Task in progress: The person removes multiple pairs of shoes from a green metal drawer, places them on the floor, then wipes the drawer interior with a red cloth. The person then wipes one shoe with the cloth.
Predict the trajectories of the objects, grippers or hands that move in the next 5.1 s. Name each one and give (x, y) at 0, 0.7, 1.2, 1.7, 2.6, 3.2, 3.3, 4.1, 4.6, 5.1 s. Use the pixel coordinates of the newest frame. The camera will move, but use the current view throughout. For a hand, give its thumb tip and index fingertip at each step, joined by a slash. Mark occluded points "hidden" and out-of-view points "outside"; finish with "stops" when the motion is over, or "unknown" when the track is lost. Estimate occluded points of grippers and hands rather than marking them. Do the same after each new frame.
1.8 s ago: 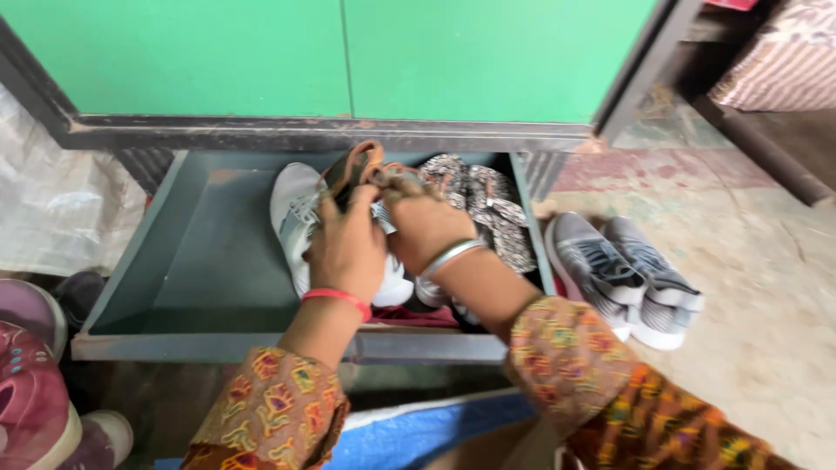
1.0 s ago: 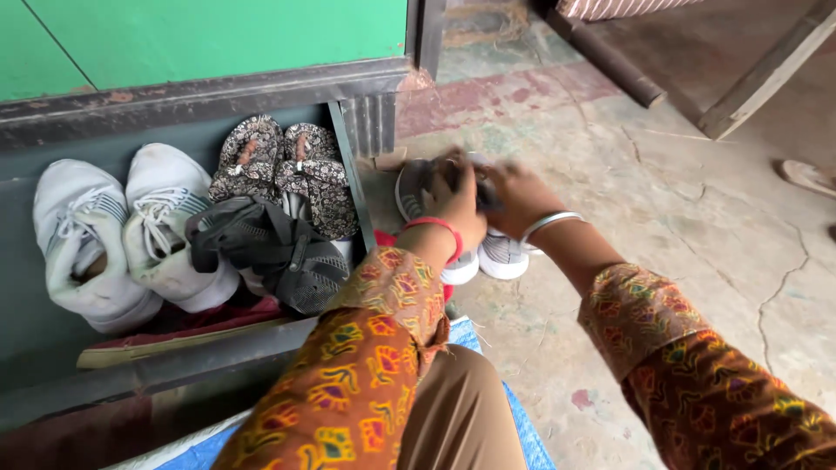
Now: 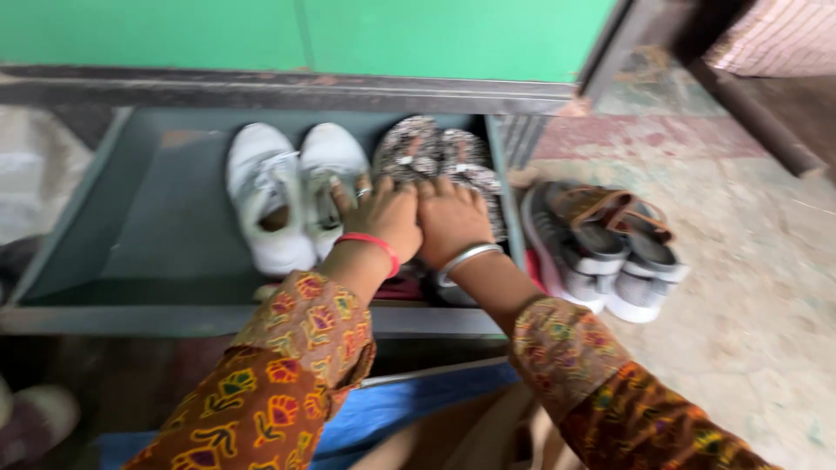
white sneaker with blue stripes: (269, 196) (286, 185) (285, 93) (587, 64) (763, 261) (741, 261) (758, 248) (738, 296) stops
white sneaker with blue stripes: (332, 176) (350, 184) (387, 145) (696, 120) (801, 371) (790, 383) stops
pair of dark grey sandals: (438, 248) (438, 248) (438, 248) (438, 248) (438, 248) (438, 248) (438, 248) (415, 211) (425, 221) (396, 212)
maroon canvas sneaker: (398, 285) (398, 285) (398, 285) (398, 285) (398, 285) (398, 285) (398, 285) (398, 285) (328, 282) (332, 290)
left hand: (412, 223)/(410, 193) (285, 246)/(282, 223) (317, 168)/(321, 137) (668, 148)/(680, 98) outside (745, 335)/(751, 319) (729, 294)/(741, 281) (363, 267)/(353, 224) (391, 289)/(368, 271) (394, 311)/(377, 291)
right hand: (421, 226)/(424, 190) (335, 227)/(334, 209) (393, 152)/(390, 97) (787, 120)/(787, 45) (776, 330)/(785, 316) (740, 316)/(745, 305) (731, 273)/(741, 254) (375, 266)/(393, 218) (402, 259)/(377, 208) (402, 246)/(371, 193)

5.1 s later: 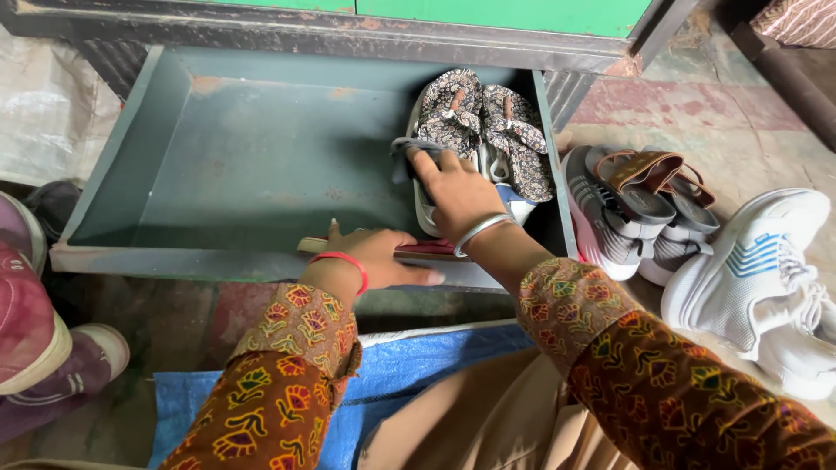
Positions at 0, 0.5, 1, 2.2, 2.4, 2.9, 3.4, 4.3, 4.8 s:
pair of dark grey sandals: (438, 170) (391, 163) (756, 162) (737, 275) stops
maroon canvas sneaker: (392, 245) (433, 260) (433, 260) (421, 251) (411, 254) (397, 233) (292, 178) (322, 187) (506, 125)
white sneaker with navy heel: (425, 176) (425, 176) (425, 176) (425, 176) (425, 176) (425, 176) (425, 176) (435, 160) (549, 178)
black-and-white patterned flip-flop: (448, 112) (448, 112) (448, 112) (448, 112) (448, 112) (448, 112) (448, 112) (445, 128) (541, 82)
left hand: (438, 272)/(414, 252) (420, 230)/(379, 176) (605, 193)/(588, 102) (419, 244)/(402, 242) (389, 248)/(390, 246) (382, 238)/(372, 228) (322, 234)/(330, 167) (362, 199)/(351, 182) (498, 145)/(519, 110)
right hand: (444, 206)/(415, 148) (412, 187)/(363, 130) (666, 154)/(642, 92) (413, 244)/(406, 236) (426, 257)/(394, 242) (410, 252)/(421, 236) (335, 226)/(334, 210) (416, 206)/(392, 189) (593, 160)/(564, 108)

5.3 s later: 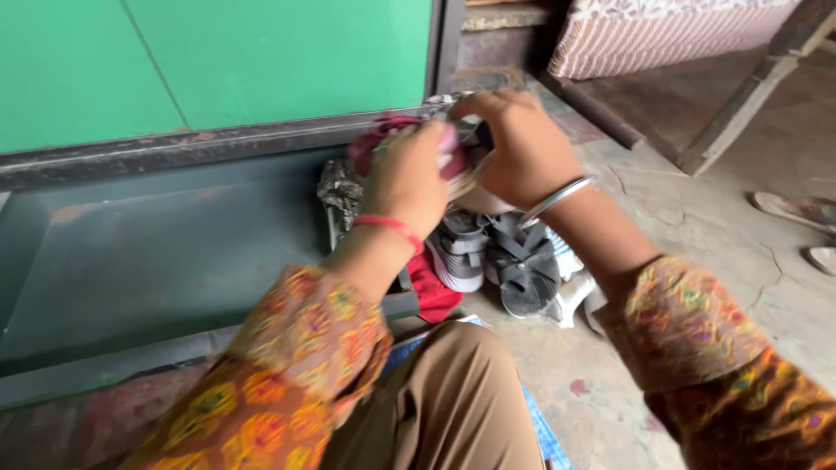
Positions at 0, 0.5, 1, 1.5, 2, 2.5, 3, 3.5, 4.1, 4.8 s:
maroon canvas sneaker: (411, 150) (483, 203) (478, 218) (468, 226) stops
white sneaker with navy heel: (481, 176) (548, 198) (543, 207) (547, 222) (550, 213) stops
black-and-white patterned flip-flop: (451, 107) (527, 162) (521, 166) (519, 172) stops
white sneaker with navy heel: (337, 225) (337, 225) (337, 225) (337, 225) (329, 222) (326, 231) (291, 230) (70, 225) outside outside
black-and-white patterned flip-flop: (340, 189) (340, 189) (340, 189) (340, 189) (350, 203) (351, 209) (335, 208) (167, 186) outside outside
left hand: (429, 161)/(442, 137) (524, 249)/(512, 209) (499, 257)/(502, 240) (412, 252)/(425, 216) (327, 301)/(303, 259) (323, 307)/(304, 272) (322, 313)/(272, 239) (207, 320)/(72, 251) outside outside
right hand: (479, 155)/(456, 114) (534, 239)/(518, 193) (516, 250)/(512, 203) (466, 245)/(466, 196) (325, 298)/(306, 255) (332, 278)/(328, 277) (308, 298)/(279, 267) (153, 316)/(112, 303) outside outside

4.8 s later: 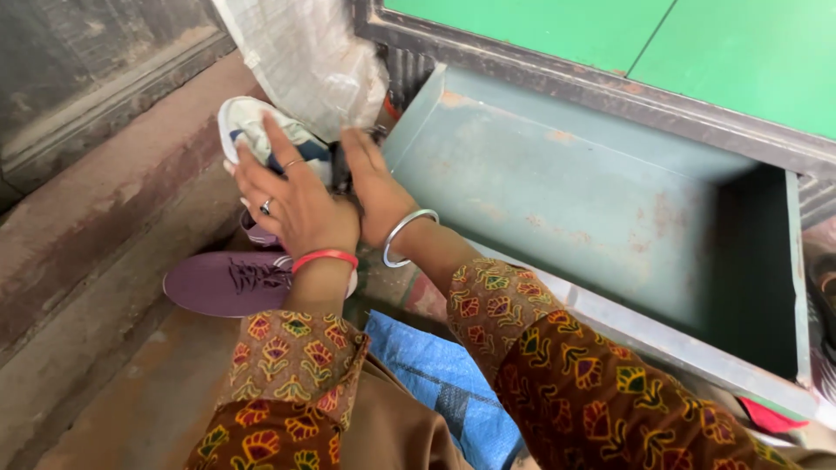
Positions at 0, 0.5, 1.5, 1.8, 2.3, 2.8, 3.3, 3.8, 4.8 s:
white sneaker with navy heel: (272, 146) (288, 185) stops
black-and-white patterned flip-flop: (347, 159) (361, 173) stops
red cloth: (771, 416) (771, 416) (798, 410) (805, 360) (825, 358) outside outside outside (519, 227)
left hand: (342, 179)/(253, 125) (453, 224)/(467, 171) (828, 440)/outside (814, 447)/outside (805, 444)/(825, 390) (811, 439)/(824, 394) (822, 446)/(820, 380) outside/(792, 225) (443, 189)/(417, 144)
right hand: (348, 205)/(352, 121) (434, 235)/(429, 181) (810, 392)/(802, 357) (795, 425)/(784, 376) (831, 398)/(815, 379) outside outside outside (578, 250)/(582, 209)

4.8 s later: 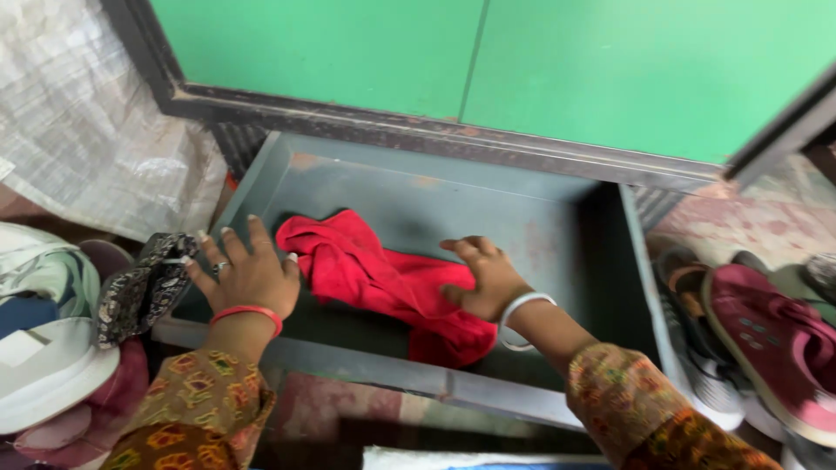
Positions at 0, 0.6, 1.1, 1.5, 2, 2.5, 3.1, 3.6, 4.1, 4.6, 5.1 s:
red cloth: (385, 281) (375, 264) (356, 213) (373, 190) (500, 227) (563, 243) (522, 313) (507, 257) (411, 285) (534, 229) (410, 287)
left hand: (289, 261)/(244, 217) (288, 246)/(249, 219) (291, 246)/(254, 219) (290, 245)/(254, 219) (287, 248)/(252, 221) (399, 283)/(372, 253) (418, 286)/(398, 256) (408, 273)/(384, 246) (408, 271)/(382, 244) (409, 268)/(381, 241) (409, 261)/(381, 235)
right hand: (448, 293)/(443, 246) (300, 313)/(276, 279) (296, 227)/(292, 205) (325, 192)/(329, 168) (462, 213)/(472, 191) (554, 238)/(572, 218) (518, 339)/(504, 314) (514, 257)/(536, 219) (428, 305)/(410, 285) (511, 242)/(541, 223) (415, 258)/(395, 241)

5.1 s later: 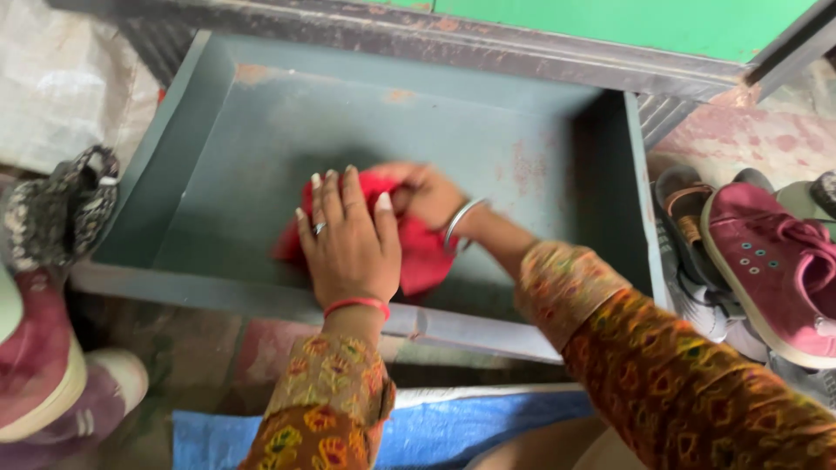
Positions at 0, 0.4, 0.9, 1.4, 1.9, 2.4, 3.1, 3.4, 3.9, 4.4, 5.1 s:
red cloth: (385, 235) (512, 160) (395, 113) (299, 196) (331, 138) (295, 112) (284, 227) (339, 243) (280, 190) (327, 228) (365, 154)
left hand: (381, 203)/(346, 172) (268, 183)/(238, 157) (245, 171)/(220, 152) (230, 169)/(201, 150) (237, 176)/(208, 152) (240, 165)/(212, 140) (221, 179)/(195, 155) (234, 178)/(209, 152) (226, 175)/(198, 150) (233, 170)/(206, 144) (328, 203)/(306, 179)
right hand: (390, 201)/(366, 180) (501, 175)/(529, 144) (356, 137)/(397, 107) (242, 211)/(232, 182) (325, 143)/(336, 93) (253, 151)/(262, 87) (260, 270)/(247, 271) (301, 276)/(264, 273) (269, 216)/(246, 185) (302, 272)/(259, 268) (381, 173)/(350, 141)

